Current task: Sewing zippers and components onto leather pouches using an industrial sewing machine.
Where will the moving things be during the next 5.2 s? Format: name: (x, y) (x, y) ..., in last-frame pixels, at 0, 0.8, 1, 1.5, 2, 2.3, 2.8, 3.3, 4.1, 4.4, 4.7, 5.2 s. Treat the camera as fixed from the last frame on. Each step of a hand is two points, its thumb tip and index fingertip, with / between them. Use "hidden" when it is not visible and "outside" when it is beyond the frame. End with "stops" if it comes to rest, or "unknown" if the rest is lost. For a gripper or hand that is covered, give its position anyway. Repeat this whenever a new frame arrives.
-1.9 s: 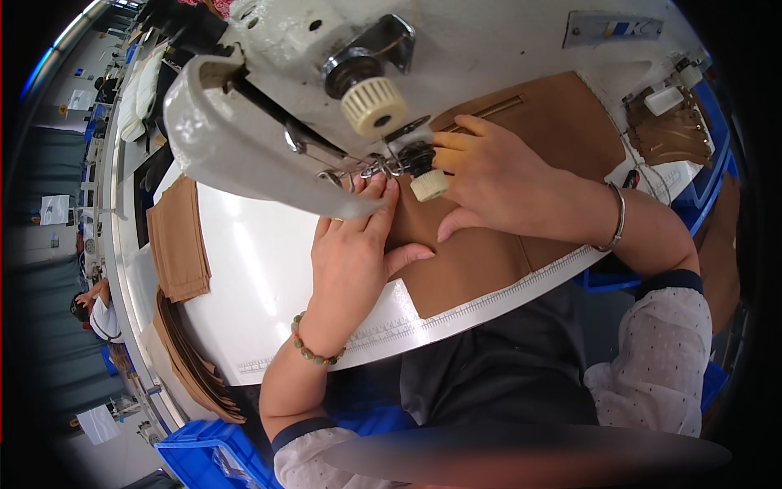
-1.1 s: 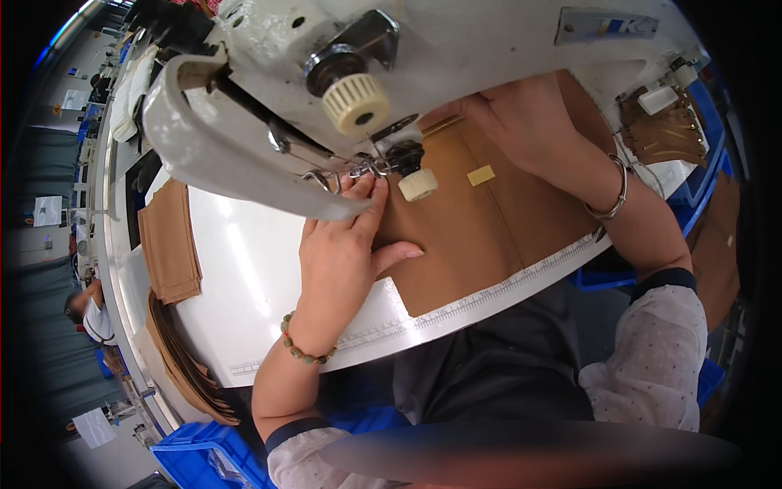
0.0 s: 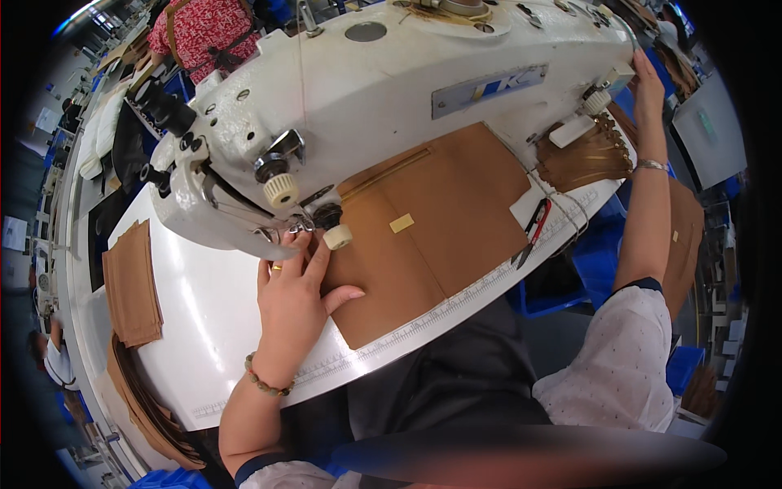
brown leather panel with sewn gold zipper: (413, 226) (390, 327) (381, 324) (390, 318) (390, 323) (393, 319) (400, 332) (396, 343) (492, 298) (684, 225) (672, 239) (672, 239)
red-handled thread snips: (533, 230) hidden hidden hidden (568, 338) (550, 278) (326, 299) (334, 289) (497, 207) stops
left hand: (358, 292)/(322, 232) (351, 400)/(317, 357) (351, 409)/(314, 369) (359, 392)/(323, 362) (287, 353)/(275, 327) (291, 311)/(276, 281) (294, 315)/(283, 286) (304, 357)/(314, 360) (280, 365)/(219, 349) (271, 328)/(226, 305) (277, 326)/(246, 306) (287, 332)/(262, 313)
right hand: (637, 48)/(630, 42) (609, 7)/(607, 13) (629, 45)/(623, 43) (527, 245)/(519, 231) (555, 330)/(558, 333) (551, 297)/(540, 292) (348, 304)/(339, 300) (358, 285)/(342, 278) (613, 279)/(612, 273) (710, 264)/(711, 262) (660, 208)/(660, 202) (589, 131)/(578, 122)

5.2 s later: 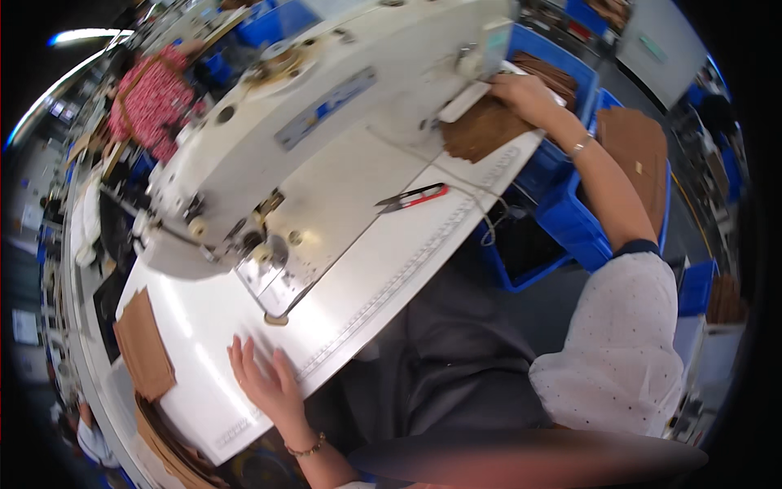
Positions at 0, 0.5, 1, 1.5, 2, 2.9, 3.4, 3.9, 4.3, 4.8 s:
red-handled thread snips: (413, 197) (413, 197) (413, 197) (411, 196) (415, 156) stops
brown zipper with gold teeth: hidden hidden (512, 106) (470, 221) (439, 244) (414, 270) (401, 291) (365, 292) (372, 294) (366, 293)
brown fabric lining piece: hidden hidden hidden hidden (143, 349) (144, 336) (251, 371) (309, 317) (318, 310) (318, 312)
left hand: (273, 353)/(248, 341) (274, 266)/(255, 254) (240, 300)/(227, 289) (293, 287)/(269, 256) (232, 263)/(219, 252) (147, 344)/(150, 342) (274, 386)/(264, 361) (335, 364)/(315, 354) (298, 317)/(281, 325) (297, 315)/(282, 277)
right hand: (501, 95)/(489, 91) (511, 89)/(502, 75) (534, 79)/(522, 67) (458, 200)/(436, 195) (407, 238)/(387, 221) (388, 271)/(366, 258) (372, 289)/(347, 281) (328, 266)/(306, 263) (322, 275)/(300, 271) (321, 276)/(290, 270)

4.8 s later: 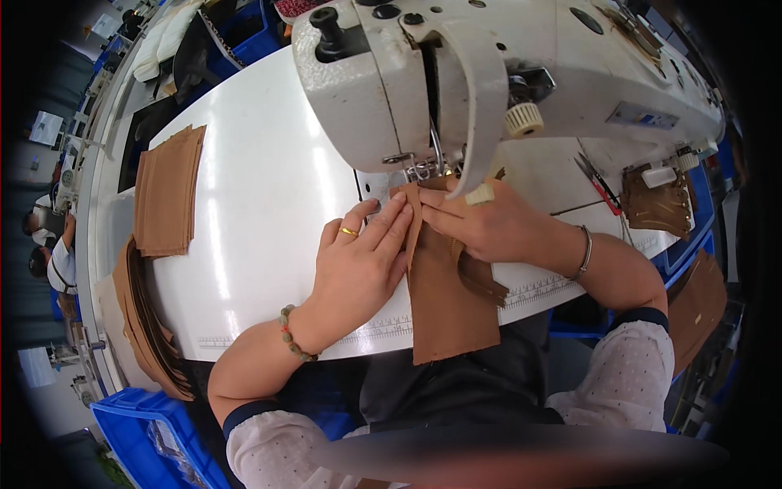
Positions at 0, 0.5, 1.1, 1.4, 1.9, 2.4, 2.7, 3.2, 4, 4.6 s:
brown zipper with gold teeth: (481, 276) (486, 280) (488, 263) (500, 289) (512, 287) (464, 230) (462, 284) (460, 283) (435, 277) (435, 279)
brown fabric lining piece: (450, 281) (455, 280) (459, 268) (462, 268) (458, 249) (448, 250) (478, 289) (481, 287) (482, 301) (483, 300)
left hand: (392, 255)/(408, 207) (409, 257)/(410, 204) (409, 237)/(409, 187) (418, 333)/(431, 310) (415, 320)/(433, 299) (433, 274)/(416, 211) (435, 277)/(416, 212) (437, 277)/(411, 215) (407, 272)/(418, 225) (410, 277)/(415, 222)
right hand: (447, 230)/(421, 204) (449, 219)/(428, 197) (452, 208)/(449, 200) (458, 251)/(434, 241) (471, 357)/(452, 332) (464, 281)/(466, 265) (453, 252)/(443, 237) (447, 249)/(436, 236) (450, 265)/(446, 257) (446, 250)/(434, 230)

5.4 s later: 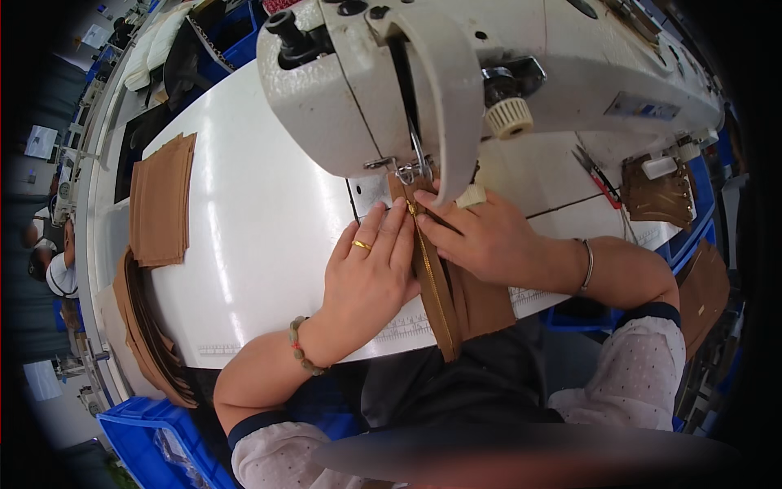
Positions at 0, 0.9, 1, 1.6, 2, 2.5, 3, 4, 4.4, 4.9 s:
brown zipper with gold teeth: (430, 271) (430, 270) (429, 270) (435, 266) (425, 247) (422, 244) (424, 241) (441, 245) (441, 244) (429, 246)
brown fabric lining piece: (479, 300) (479, 304) (479, 304) (480, 300) (473, 297) (464, 245) (460, 228) (479, 281) (480, 282) (477, 292)
brown leather panel with slot: hidden hidden hidden hidden hidden hidden hidden (129, 319) (128, 317) (288, 356)
left hand: (403, 273)/(408, 217) (411, 264)/(400, 206) (412, 265)/(401, 206) (417, 263)/(408, 197) (422, 298)/(434, 253) (423, 319)/(439, 291) (450, 332)/(442, 295) (139, 335)/(131, 331) (134, 344)/(123, 330) (308, 402)/(287, 332)
right hand: (443, 243)/(430, 221) (439, 258)/(424, 219) (440, 259)/(425, 219) (445, 250)/(433, 212) (453, 273)/(447, 236) (458, 340)/(458, 331) (451, 302)/(463, 277) (448, 284)/(421, 208) (447, 286)/(420, 207) (442, 291)/(416, 208)

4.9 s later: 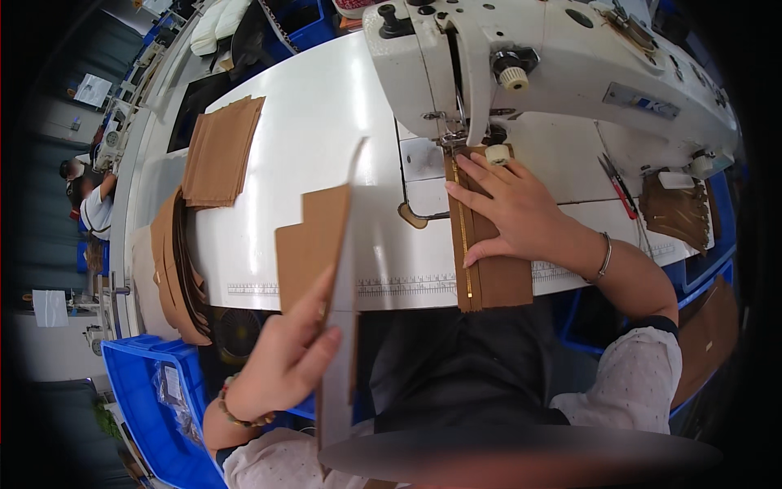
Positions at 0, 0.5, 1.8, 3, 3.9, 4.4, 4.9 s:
brown zipper with gold teeth: (462, 226) (453, 170) hidden (461, 227) stops
brown fabric lining piece: (499, 269) (517, 279) (520, 283) (526, 286) stops
brown leather panel with slot: (320, 287) (427, 288) (430, 269) (430, 245) stops
left hand: (327, 335)/(324, 265) (449, 244)/(459, 191) (436, 190)/(439, 152) (436, 211)/(446, 175) (439, 207)/(448, 173) (433, 201)/(448, 173) (432, 202)/(448, 172)
right hand: (468, 264)/(454, 185) (475, 235)/(458, 188) (482, 243)/(459, 191) (484, 240)/(457, 191) (481, 242)/(459, 193) (484, 242)/(459, 193) (488, 236)/(462, 193)

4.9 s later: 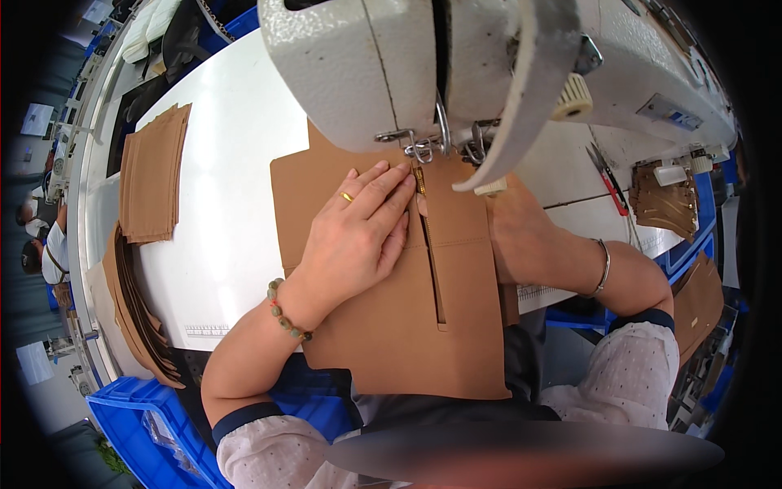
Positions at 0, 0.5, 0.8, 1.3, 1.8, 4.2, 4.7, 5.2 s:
brown fabric lining piece: (510, 303) (508, 303) (509, 301) (507, 270) (507, 291) (509, 255) stops
left hand: (394, 213)/(410, 177) (394, 212)/(410, 179) (391, 210)/(410, 178) (400, 214)/(410, 180) (407, 220)/(407, 183) (433, 249)/(406, 166) unknown
right hand: (462, 246)/(429, 199) (457, 249)/(430, 199) (459, 250)/(432, 199) (486, 182)/(498, 174) (437, 244)/(435, 193) unknown

